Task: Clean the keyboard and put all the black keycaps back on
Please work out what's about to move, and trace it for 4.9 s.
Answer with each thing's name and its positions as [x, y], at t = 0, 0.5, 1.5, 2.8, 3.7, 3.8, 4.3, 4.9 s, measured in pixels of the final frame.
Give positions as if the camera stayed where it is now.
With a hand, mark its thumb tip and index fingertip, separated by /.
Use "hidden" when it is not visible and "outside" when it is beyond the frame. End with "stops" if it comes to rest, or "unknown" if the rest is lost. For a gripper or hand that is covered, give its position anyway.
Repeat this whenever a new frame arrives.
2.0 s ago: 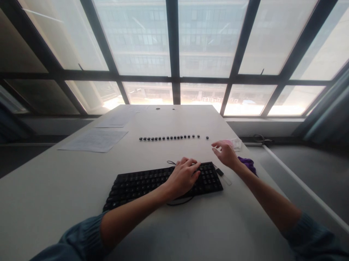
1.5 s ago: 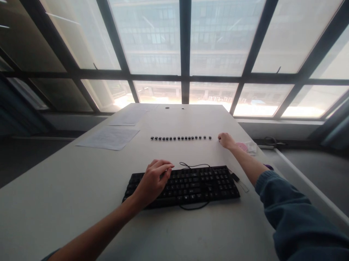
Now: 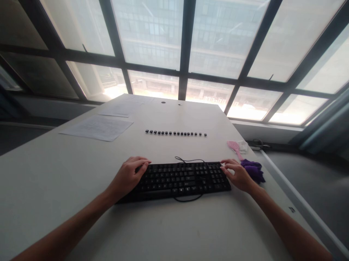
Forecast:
black keycap: [147, 131] [147, 131] [146, 133] [123, 170] [124, 170] stops
black keycap: [151, 132] [151, 132] [149, 133] [131, 167] [134, 169] [134, 169] [133, 170] [132, 171]
left hand: [149, 164]/[150, 165] [141, 157]/[144, 158] [145, 134]/[147, 131] [125, 171]/[127, 170] [125, 171]/[128, 169] [125, 171]/[127, 170] [124, 171]/[126, 172] [118, 172]/[128, 175]
right hand: [223, 168]/[224, 174] [229, 161]/[226, 163] [152, 133]/[151, 133] [137, 165]/[132, 167] [140, 168]/[134, 170] [140, 168]/[134, 170] [137, 170]/[132, 173] [134, 172]/[134, 177]

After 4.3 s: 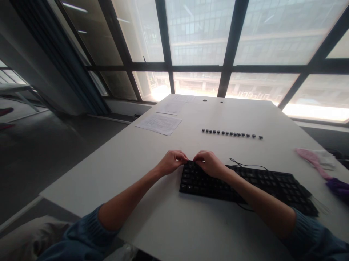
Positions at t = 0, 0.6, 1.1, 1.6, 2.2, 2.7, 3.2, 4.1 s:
black keycap: [203, 130] [203, 130] [203, 130] [203, 130] [203, 130] [203, 130] [198, 133] [200, 163]
black keycap: [207, 131] [207, 131] [207, 131] [207, 131] [207, 131] [207, 130] [205, 134] [204, 163]
left hand: [188, 161]/[189, 163] [182, 161]/[190, 165] [183, 160]/[189, 165] [183, 157]/[188, 158] [192, 137]/[193, 135] [203, 131]/[205, 130] [198, 136]/[199, 133] [200, 163]/[203, 163]
right hand: [197, 162]/[193, 164] [196, 164]/[195, 169] [196, 163]/[197, 169] [198, 162]/[197, 166] [218, 139]/[217, 140] [208, 130]/[207, 131] [207, 135]/[205, 135] [207, 164]/[203, 164]

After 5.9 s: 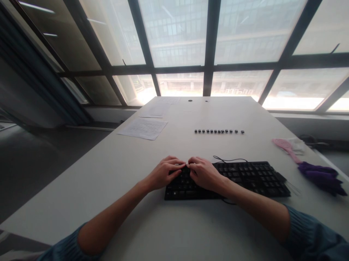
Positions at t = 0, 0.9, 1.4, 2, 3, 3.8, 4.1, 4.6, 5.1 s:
black keycap: [196, 131] [196, 131] [196, 131] [195, 130] [193, 166] [194, 167] [193, 167] [195, 166] hidden
black keycap: [200, 131] [200, 131] [200, 131] [199, 130] [199, 165] [199, 166] [199, 166] [200, 166] hidden
left hand: [181, 171]/[189, 168] [184, 169]/[188, 169] [190, 134]/[191, 132] [195, 132]/[196, 131] [193, 166]/[195, 165] [194, 169]/[196, 171] [194, 170]/[195, 173] [194, 168]/[196, 169] [197, 135]/[198, 135]
right hand: [192, 170]/[187, 172] [189, 170]/[189, 173] [204, 134]/[203, 133] [200, 131]/[198, 133] [202, 164]/[199, 166] [202, 168]/[198, 171] [201, 169]/[200, 172] [201, 168]/[200, 171] [215, 134]/[213, 133]

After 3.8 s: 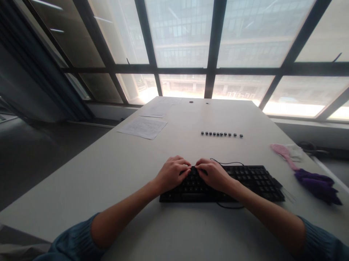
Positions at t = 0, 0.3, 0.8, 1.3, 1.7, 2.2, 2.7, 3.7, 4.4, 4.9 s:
black keycap: [202, 133] [202, 133] [202, 133] [202, 133] [203, 133] [203, 135] [203, 165] stops
black keycap: [207, 133] [207, 133] [207, 133] [207, 133] [208, 133] [207, 133] [206, 165] stops
left hand: [190, 170]/[192, 173] [191, 171]/[191, 174] [191, 169]/[192, 171] [196, 137]/[196, 136] [202, 133]/[203, 132] [202, 136]/[203, 136] [202, 164]/[204, 164] [200, 167]/[203, 168] [200, 167]/[203, 169] [201, 168]/[204, 171]
right hand: [199, 170]/[195, 172] [198, 171]/[196, 174] [198, 170]/[197, 173] [214, 136]/[211, 136] [208, 133]/[206, 132] [207, 133]/[205, 134] [207, 165]/[205, 167] [207, 167]/[205, 171] stops

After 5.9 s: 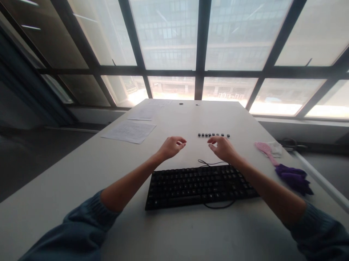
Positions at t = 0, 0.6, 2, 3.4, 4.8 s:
black keycap: [199, 136] [199, 134] [199, 167] stops
black keycap: [203, 136] [202, 133] [202, 167] stops
left hand: [185, 144]/[187, 144] [199, 135]/[200, 135] [196, 169]/[201, 170] [198, 169]/[201, 173] [197, 170]/[199, 172]
right hand: [209, 145]/[207, 144] [203, 134]/[202, 135] [205, 168]/[203, 171] [205, 171]/[203, 174] [205, 171]/[203, 174]

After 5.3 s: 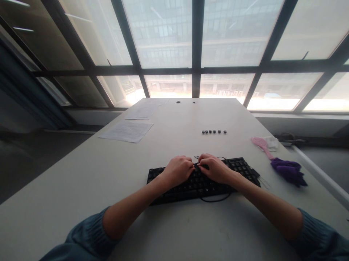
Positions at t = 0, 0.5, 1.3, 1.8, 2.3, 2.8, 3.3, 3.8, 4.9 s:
black keycap: [203, 132] [203, 132] [205, 131] [203, 156] [204, 162] [203, 162] [204, 162] [204, 163] hidden
black keycap: [207, 132] [207, 132] [207, 131] [209, 155] [207, 161] [208, 162] [207, 161] [208, 163] hidden
left hand: [194, 168]/[193, 172] [193, 146]/[194, 146] [204, 132]/[206, 132] [203, 156]/[204, 156] [204, 163]/[207, 164] [204, 164]/[208, 164] [205, 163]/[206, 170] [209, 177]/[208, 168] [209, 184]/[209, 161]
right hand: [201, 167]/[200, 171] [210, 145]/[207, 145] [208, 131]/[206, 133] [211, 155]/[209, 156] [210, 162]/[207, 164] [210, 163]/[208, 166] [209, 163]/[207, 165] [211, 166]/[209, 170] [219, 158]/[214, 159]

